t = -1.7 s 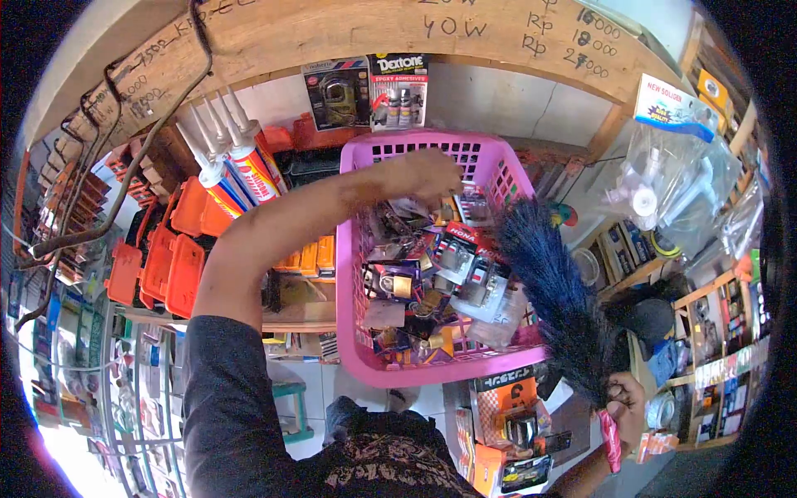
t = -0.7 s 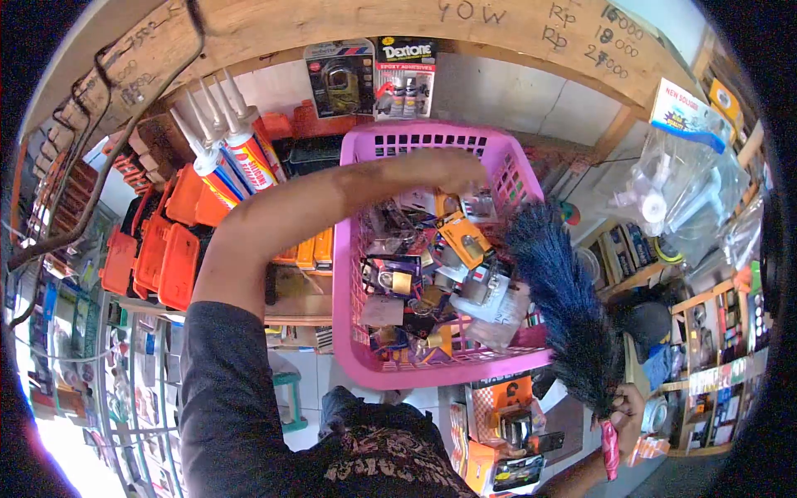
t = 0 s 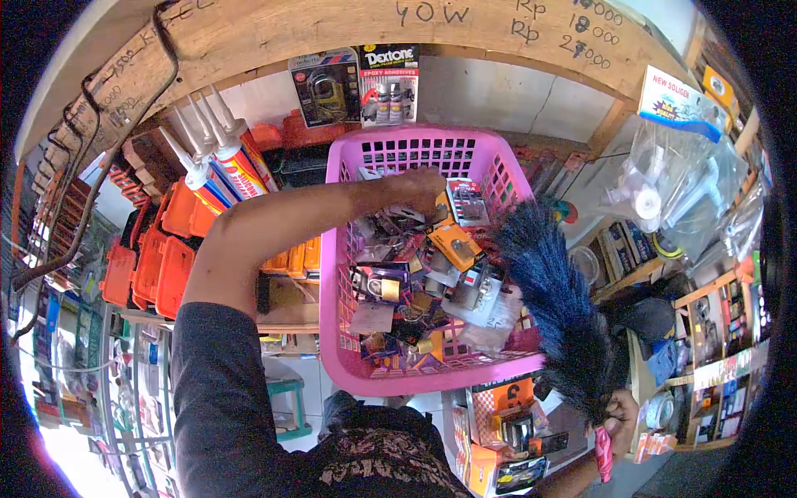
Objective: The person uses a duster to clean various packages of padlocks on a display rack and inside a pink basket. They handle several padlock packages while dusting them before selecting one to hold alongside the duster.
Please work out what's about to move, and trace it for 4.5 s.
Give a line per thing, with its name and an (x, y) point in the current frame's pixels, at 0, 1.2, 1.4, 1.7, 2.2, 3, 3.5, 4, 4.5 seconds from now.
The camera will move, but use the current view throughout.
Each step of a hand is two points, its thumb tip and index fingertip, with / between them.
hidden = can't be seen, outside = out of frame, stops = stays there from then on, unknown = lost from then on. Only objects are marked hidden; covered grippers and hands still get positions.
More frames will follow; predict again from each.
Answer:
blue-black feather duster with pink handle: (565, 319) (571, 318) (572, 323) (566, 322) (564, 377) (188, 415) (169, 416) (156, 425) (164, 419)
orange carded padlock package: (442, 207) (423, 168) (419, 159) (309, 183) (220, 360) (144, 409) (119, 426) (108, 423) hidden
left hand: (434, 220)/(434, 200) (425, 173)/(435, 156) (414, 153)/(426, 131) (292, 172)/(306, 145) (191, 343)/(213, 330) (141, 394)/(142, 378) (110, 426)/(103, 408) (103, 429)/(95, 411) (108, 417)/(104, 396)
right hand: (604, 426)/(612, 394) (619, 421)/(614, 400) (601, 420)/(614, 400) (564, 433)/(589, 379) (513, 443)/(488, 438) (229, 452)/(222, 439) (210, 449)/(206, 440) (194, 449)/(186, 439) (203, 447)/(199, 440)

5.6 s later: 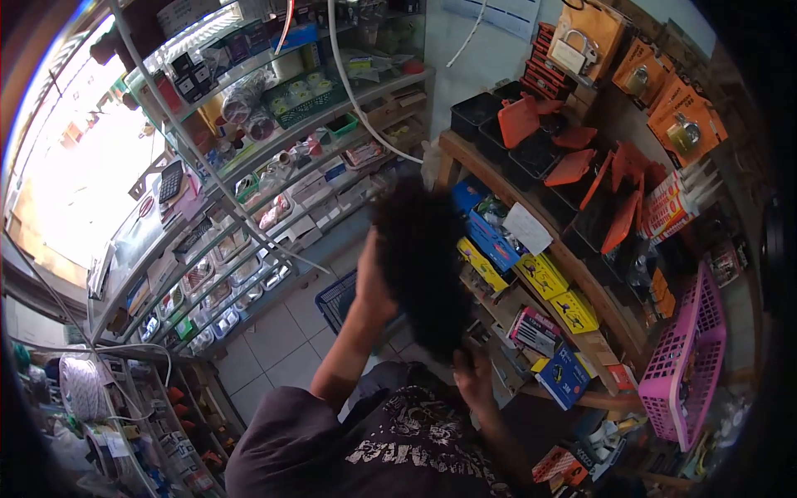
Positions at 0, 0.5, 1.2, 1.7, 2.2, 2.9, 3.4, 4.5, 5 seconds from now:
blue-black feather duster with pink handle: (426, 279) (416, 278) (440, 258) (447, 286) (497, 292) (497, 307) (506, 306) (475, 317) (693, 381)
orange carded padlock package: hidden hidden hidden (396, 290) (430, 270) (464, 262) hidden hidden (460, 280)
left hand: (373, 224)/(407, 200) (378, 231)/(397, 208) (431, 276)/(444, 271) (408, 262)/(422, 254) (423, 251)/(434, 251) (447, 230)/(487, 229) (473, 239)/(503, 239) (458, 264)/(489, 266) (434, 242)/(471, 248)
right hand: (457, 351)/(451, 345) (453, 351)/(448, 339) (490, 328)/(487, 315) (495, 344)/(496, 328) (513, 360)/(510, 367) (500, 377)/(501, 372) (502, 379)/(500, 385) (483, 381)/(478, 392) (658, 460)/(653, 461)

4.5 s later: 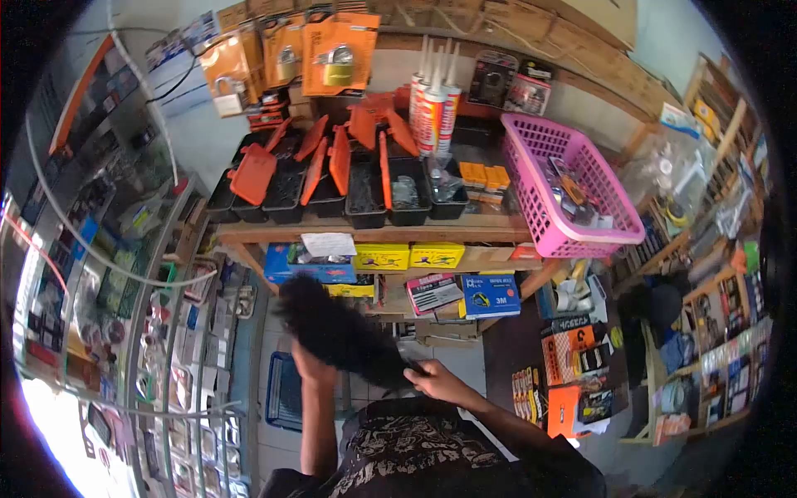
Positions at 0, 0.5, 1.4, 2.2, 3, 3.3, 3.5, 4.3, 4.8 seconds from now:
blue-black feather duster with pink handle: (351, 341) (566, 211) (576, 194) (576, 194) (576, 194) (576, 194) (576, 194) (576, 194) (583, 191)
orange carded padlock package: hidden (305, 333) (326, 337) (347, 293) (253, 75) (274, 74) (278, 66) (284, 61) (284, 61)
left hand: (291, 324)/(317, 302) (265, 324)/(294, 302) (290, 323)/(324, 307) (340, 308)/(342, 311) (238, 86)/(247, 108) (261, 94)/(276, 112) (264, 85)/(280, 101) (296, 154)/(306, 166) (525, 219)/(527, 203)
right hand: (405, 376)/(414, 385) (610, 288)/(609, 291) (411, 328)/(407, 298) (360, 303)/(360, 302) (279, 94)/(275, 108) (298, 90)/(291, 102) (295, 81)/(285, 94) (335, 167)/(338, 170) (615, 219)/(621, 205)

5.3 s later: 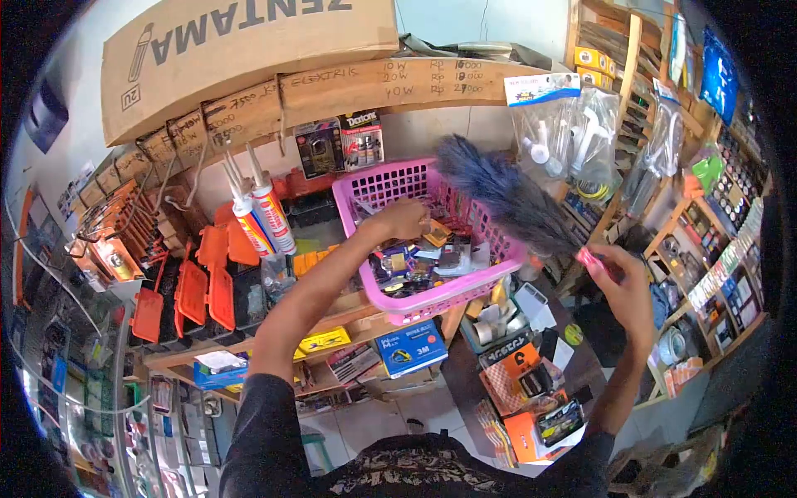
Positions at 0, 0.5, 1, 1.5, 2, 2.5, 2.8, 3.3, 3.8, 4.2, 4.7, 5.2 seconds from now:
blue-black feather duster with pink handle: (521, 207) (535, 234) (467, 265) (281, 419) (254, 431) (242, 419) (250, 445) (242, 446) (237, 452) (223, 431) (234, 432) (244, 446)
orange carded padlock package: (436, 233) (439, 238) (288, 272) (221, 426) (207, 433) (194, 440) (166, 448) (158, 462) (160, 459) (162, 457) (160, 457) (174, 460)
left hand: (428, 228)/(422, 223) (422, 250)/(442, 226) (268, 270)/(296, 241) (206, 427)/(217, 408) (230, 436)/(241, 419) (195, 434)/(206, 414) (162, 454)/(165, 428) (154, 466)/(157, 438) (160, 463)/(156, 437) (160, 460)/(165, 432) (160, 457)/(163, 432) (169, 454)/(174, 429)
right hand: (593, 265)/(594, 250) (601, 307)/(601, 295) (540, 368)/(533, 345) (353, 456)/(347, 448) (308, 464)/(307, 458) (299, 449)/(299, 441) (311, 458)/(309, 454) (305, 456)/(302, 454) (300, 460)/(301, 458) (290, 448)/(290, 447) (305, 450)/(305, 450) (310, 451)/(310, 454)

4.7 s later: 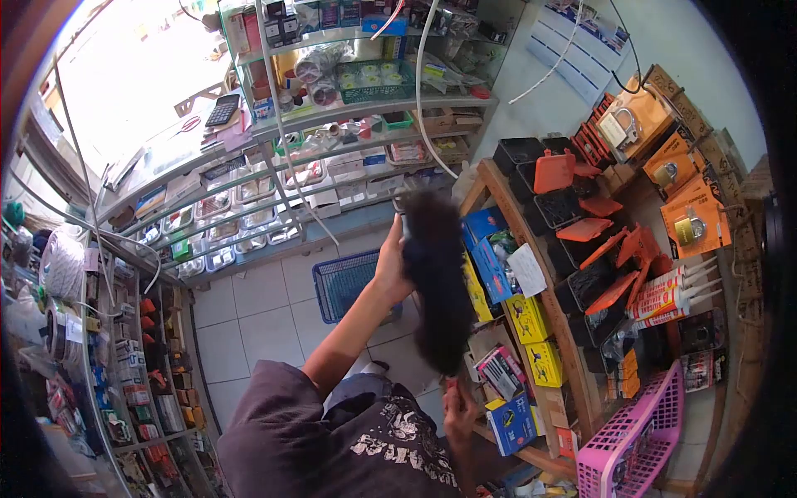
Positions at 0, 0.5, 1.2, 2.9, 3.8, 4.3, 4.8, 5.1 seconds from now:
blue-black feather duster with pink handle: (440, 289) (426, 303) (446, 315) (469, 308) (476, 330) (471, 323) (638, 436) (655, 469)
orange carded padlock package: (403, 219) (406, 240) (409, 266) hidden (458, 252) (472, 275) (485, 297) (508, 320)
left hand: (402, 217)/(440, 220) (403, 224)/(438, 227) (402, 233)/(438, 235) (441, 256)/(474, 265) (443, 228)/(484, 229) (465, 261)/(495, 262) (479, 266)/(508, 274) (506, 285)/(530, 303)
right hand: (451, 390)/(447, 384) (451, 395)/(444, 391) (455, 411)/(451, 400) (467, 407)/(462, 400) (477, 424)/(476, 414) (483, 414)/(480, 404) outside/(573, 496) outside

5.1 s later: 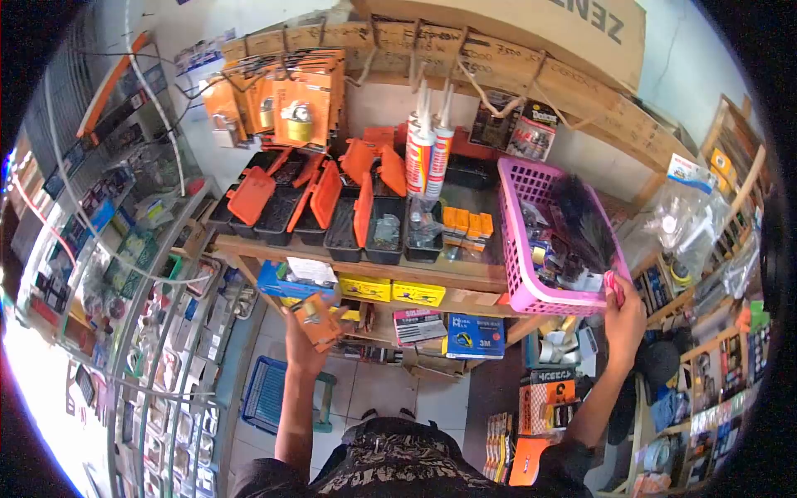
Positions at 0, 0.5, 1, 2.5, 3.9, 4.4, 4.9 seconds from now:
blue-black feather duster with pink handle: (588, 230) (568, 249) (568, 249) (568, 249) (577, 242) (636, 247) (648, 263)
orange carded padlock package: (318, 321) (309, 320) (299, 318) (242, 127) hidden hidden hidden
left hand: (284, 308)/(319, 293) (350, 372)/(363, 345) (248, 333)/(283, 320) (227, 149)/(235, 163) (427, 241)/(427, 244) (571, 237)/(563, 230) (553, 251)/(545, 233)
right hand: (610, 294)/(617, 279) (443, 342)/(438, 315) (329, 330)/(331, 329) (255, 145)/(249, 166) (590, 272)/(600, 254) (669, 315)/(673, 292) (678, 322)/(682, 300)

